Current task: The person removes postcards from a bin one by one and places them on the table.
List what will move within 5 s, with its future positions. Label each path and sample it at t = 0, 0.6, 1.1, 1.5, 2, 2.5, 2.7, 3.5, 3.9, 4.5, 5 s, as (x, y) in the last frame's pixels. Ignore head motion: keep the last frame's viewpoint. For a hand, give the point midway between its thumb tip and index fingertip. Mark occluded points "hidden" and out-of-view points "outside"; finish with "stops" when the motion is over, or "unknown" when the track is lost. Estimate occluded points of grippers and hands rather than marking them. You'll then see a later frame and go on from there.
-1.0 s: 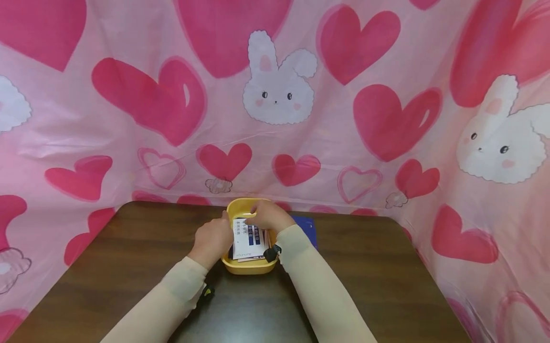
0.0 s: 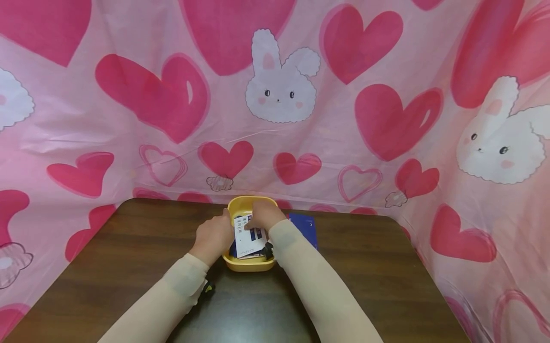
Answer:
white postcard with blue text bars: (250, 234) (257, 224) (277, 214) (295, 211) (314, 218) (309, 229) (307, 231) (306, 233) stops
right hand: (246, 226) (256, 208) (279, 197) (298, 195) (314, 202) (310, 217) (309, 221) (307, 223) (306, 223) (296, 209) (254, 205)

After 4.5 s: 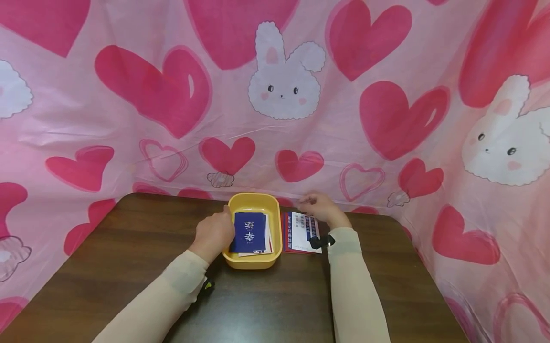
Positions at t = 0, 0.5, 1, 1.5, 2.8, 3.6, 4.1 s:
blue postcard reading 幸运: (250, 232) (250, 232) (248, 233) (254, 230) (298, 209) (317, 222) (310, 227)
right hand: (297, 207) (255, 203) (247, 222) (251, 218) (299, 196) (317, 210) (311, 217)

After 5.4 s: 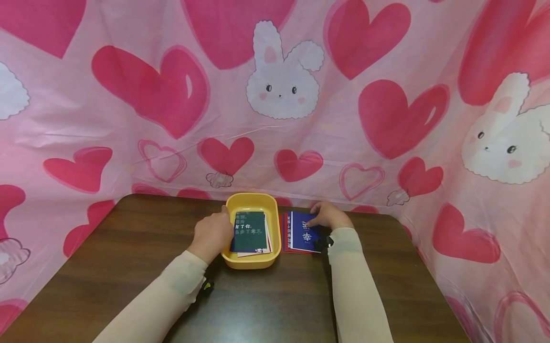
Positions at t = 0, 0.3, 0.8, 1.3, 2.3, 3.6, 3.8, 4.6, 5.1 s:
dark green postcard with white text: (250, 232) (250, 232) (250, 232) (250, 232) (245, 232) (295, 209) (302, 209) (316, 224) (312, 228)
right hand: (309, 221) (303, 215) (279, 207) (250, 210) (248, 218) (294, 192) (301, 191) (316, 210) (312, 216)

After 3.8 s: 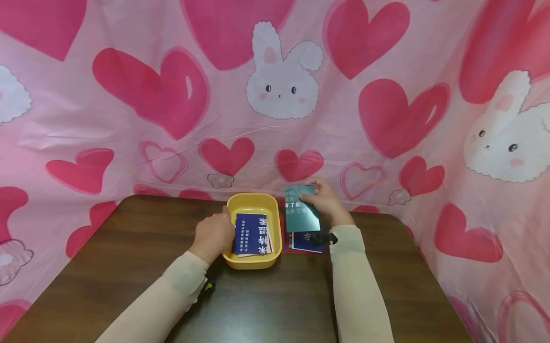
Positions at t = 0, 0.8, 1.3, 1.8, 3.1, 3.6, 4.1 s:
dark green postcard with white text: (302, 209) (316, 224) (312, 228) (310, 230) (302, 230) stops
right hand: (302, 191) (317, 210) (313, 216) (313, 218) (315, 213) (294, 206) (265, 208)

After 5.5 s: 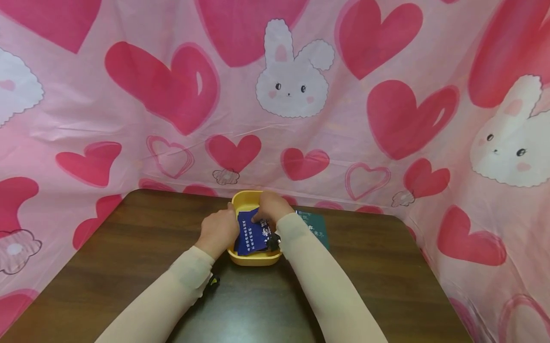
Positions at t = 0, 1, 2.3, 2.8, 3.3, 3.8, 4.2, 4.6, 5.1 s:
blue postcard reading 保持温柔: (254, 231) (281, 212) (326, 224) (321, 228) (319, 230) (319, 230) (318, 229) stops
right hand: (255, 216) (279, 196) (325, 210) (319, 216) (318, 218) (318, 218) (317, 217) (311, 208) (284, 196)

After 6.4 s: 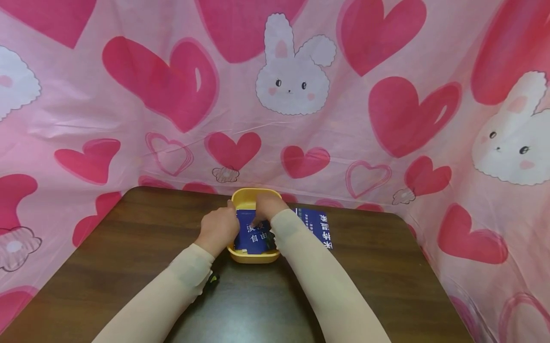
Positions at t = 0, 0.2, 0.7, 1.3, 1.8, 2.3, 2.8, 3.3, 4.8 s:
blue postcard reading 浪漫自由: (256, 232) (256, 232) (259, 220) (288, 208) (315, 207) (330, 218) (320, 225) (318, 228) (316, 229)
right hand: (254, 220) (257, 219) (256, 204) (290, 192) (319, 192) (333, 203) (325, 212) stops

